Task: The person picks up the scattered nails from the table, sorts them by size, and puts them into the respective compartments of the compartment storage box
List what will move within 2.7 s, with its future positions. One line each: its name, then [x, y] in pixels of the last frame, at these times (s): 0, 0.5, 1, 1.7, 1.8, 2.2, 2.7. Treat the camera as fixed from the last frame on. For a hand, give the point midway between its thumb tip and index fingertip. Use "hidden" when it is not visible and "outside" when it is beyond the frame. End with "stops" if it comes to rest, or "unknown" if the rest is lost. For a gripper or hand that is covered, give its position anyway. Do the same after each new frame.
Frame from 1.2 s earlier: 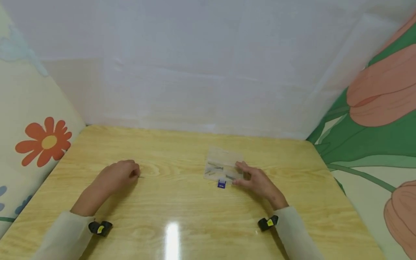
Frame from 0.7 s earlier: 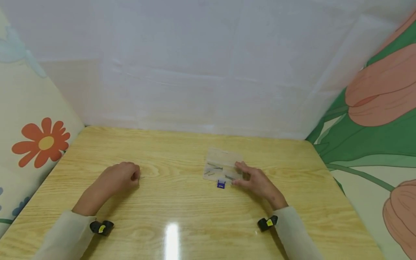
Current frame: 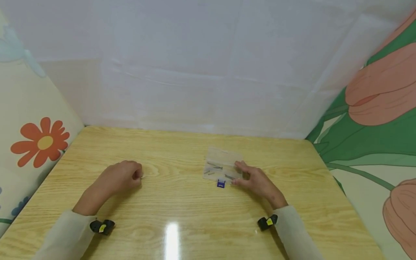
small silver nail: [143, 176] [156, 175] [172, 173] [193, 173] [196, 172] [207, 173] hidden
left hand: [132, 180] [142, 178] [156, 174] [179, 173] [182, 173] [193, 173] [201, 172]

